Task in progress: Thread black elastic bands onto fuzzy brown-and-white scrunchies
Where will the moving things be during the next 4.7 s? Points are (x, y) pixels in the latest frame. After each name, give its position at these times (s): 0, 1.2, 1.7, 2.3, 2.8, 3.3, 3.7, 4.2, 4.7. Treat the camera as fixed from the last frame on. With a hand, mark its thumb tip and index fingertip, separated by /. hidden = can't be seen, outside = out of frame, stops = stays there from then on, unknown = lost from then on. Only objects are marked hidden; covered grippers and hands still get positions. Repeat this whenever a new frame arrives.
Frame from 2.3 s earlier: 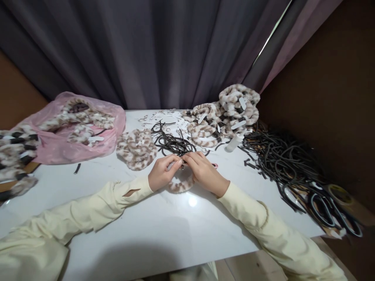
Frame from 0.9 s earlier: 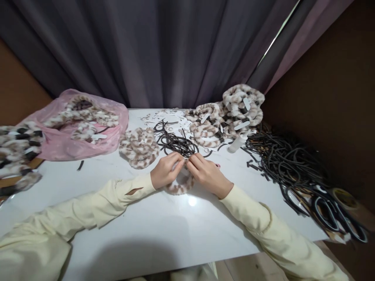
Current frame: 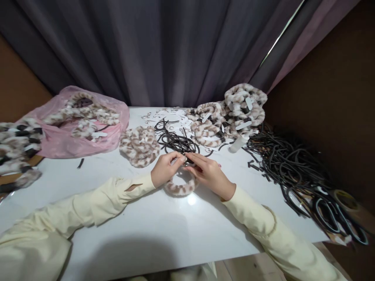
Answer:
fuzzy brown-and-white scrunchie: (181, 182) (185, 175) (190, 180) (188, 182) (186, 183) (185, 182) (186, 183) (183, 183) (182, 185)
left hand: (185, 157)/(185, 162) (189, 153)/(185, 164) (194, 159)/(191, 168) (194, 165)/(187, 164) (192, 167)/(190, 167) (189, 166)/(191, 166) (188, 167)/(190, 163) (186, 154)/(187, 165) (192, 167)/(189, 172)
right hand: (188, 167)/(183, 155) (194, 162)/(190, 161) (191, 167)/(195, 157) (190, 169)/(185, 158) (189, 170)/(183, 160) (188, 168)/(182, 159) (188, 169)/(182, 162) (190, 168)/(186, 161) (188, 171)/(185, 167)

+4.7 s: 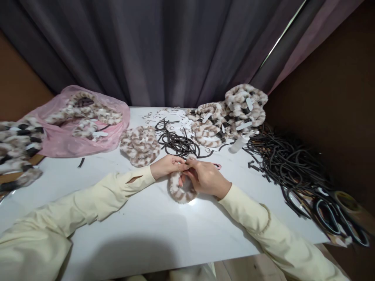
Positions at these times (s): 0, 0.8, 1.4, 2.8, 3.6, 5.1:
fuzzy brown-and-white scrunchie: (182, 185) (183, 188) (184, 189) (186, 172) (189, 163) (188, 159)
left hand: (192, 167)/(189, 172) (190, 168)/(188, 175) (190, 168)/(185, 175) (187, 155)/(185, 163) (186, 151)/(186, 160) (186, 155)/(184, 163)
right hand: (188, 171)/(185, 167) (189, 173)/(185, 165) (191, 174)/(183, 160) (182, 165)/(185, 176) (233, 146)/(239, 154) (187, 166)/(184, 167)

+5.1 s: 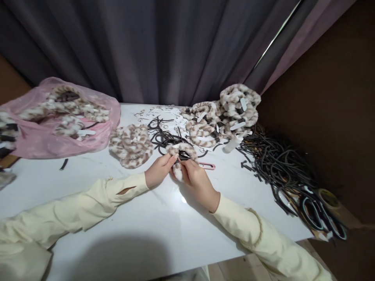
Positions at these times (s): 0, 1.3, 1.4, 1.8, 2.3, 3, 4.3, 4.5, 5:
fuzzy brown-and-white scrunchie: (182, 159) (184, 182) (184, 183) (186, 184) (189, 179) (187, 177) (189, 160) (192, 160) (187, 158)
small white glue bottle: (232, 144) (232, 144) (232, 144) (232, 144) (232, 144) (232, 144) (232, 144) (232, 144) (228, 132)
left hand: (180, 156)/(177, 163) (185, 168)/(182, 170) (185, 169)/(183, 171) (185, 168)/(183, 171) (182, 174)/(180, 170) (188, 169)/(184, 169) (186, 164)/(187, 171) (184, 162)/(186, 169) (180, 155)/(183, 160)
right hand: (181, 167)/(177, 168) (185, 170)/(173, 163) (182, 170)/(173, 164) (180, 171)/(177, 168) (184, 171)/(184, 170) (184, 169)/(174, 163) (191, 168)/(195, 173) (228, 155)/(242, 166) (222, 134)/(222, 136)

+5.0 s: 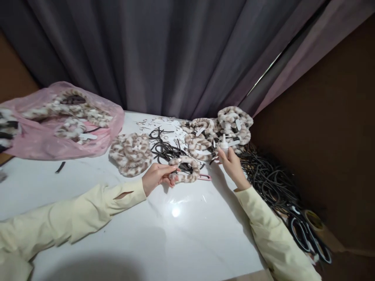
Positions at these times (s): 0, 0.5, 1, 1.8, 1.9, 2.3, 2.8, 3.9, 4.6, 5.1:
small white glue bottle: (224, 148) (203, 174) (199, 176) (199, 176) (199, 176) (199, 176) (199, 176) (220, 161) stops
right hand: (218, 149)/(218, 151) (202, 177)/(202, 173) (200, 179)/(198, 175) (205, 181)/(199, 176) (205, 181)/(199, 176) (206, 181)/(200, 177) (206, 181)/(200, 176) (216, 166)/(218, 161) (214, 162)/(217, 161) (218, 164)/(221, 166)

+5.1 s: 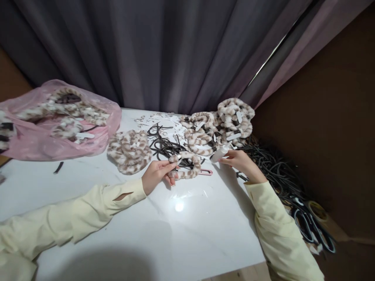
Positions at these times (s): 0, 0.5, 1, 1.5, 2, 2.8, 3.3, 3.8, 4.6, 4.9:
pink-handled thread snips: (203, 172) (201, 173) (222, 177) (210, 167) (204, 163) (188, 173) stops
black elastic band: hidden hidden (214, 167) (205, 162) (218, 173) (205, 163) stops
right hand: (219, 159)/(222, 161) (201, 175)/(198, 172) (230, 172)/(225, 173) (215, 173)/(215, 175) (206, 162)/(203, 164) (188, 181)/(184, 173) (186, 181)/(183, 173) (186, 175)/(186, 175) stops

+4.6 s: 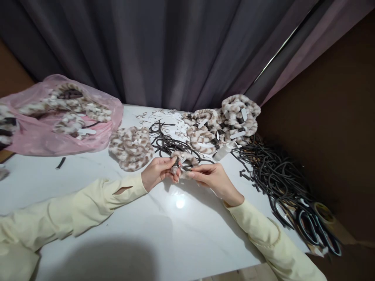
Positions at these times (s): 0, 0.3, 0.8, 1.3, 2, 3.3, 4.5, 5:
fuzzy brown-and-white scrunchie: (185, 164) (185, 163) (186, 163) (186, 162) (186, 162) (184, 159) (181, 157) (182, 156)
pink-handled thread snips: (190, 170) (191, 170) (187, 171) (190, 171) (189, 170) (183, 168) (180, 165) (181, 165)
left hand: (180, 159)/(180, 168) (180, 160)/(182, 166) (180, 160)/(183, 167) (178, 160)/(182, 167) (177, 159)/(182, 165) (176, 157)/(181, 163) (175, 152)/(177, 158) (174, 153)/(177, 157)
right hand: (189, 173)/(187, 174) (188, 173)/(186, 174) (185, 174)/(185, 177) (189, 173)/(188, 174) (189, 174)/(186, 171) (183, 171)/(186, 179) (178, 167)/(181, 175) (180, 169)/(183, 175)

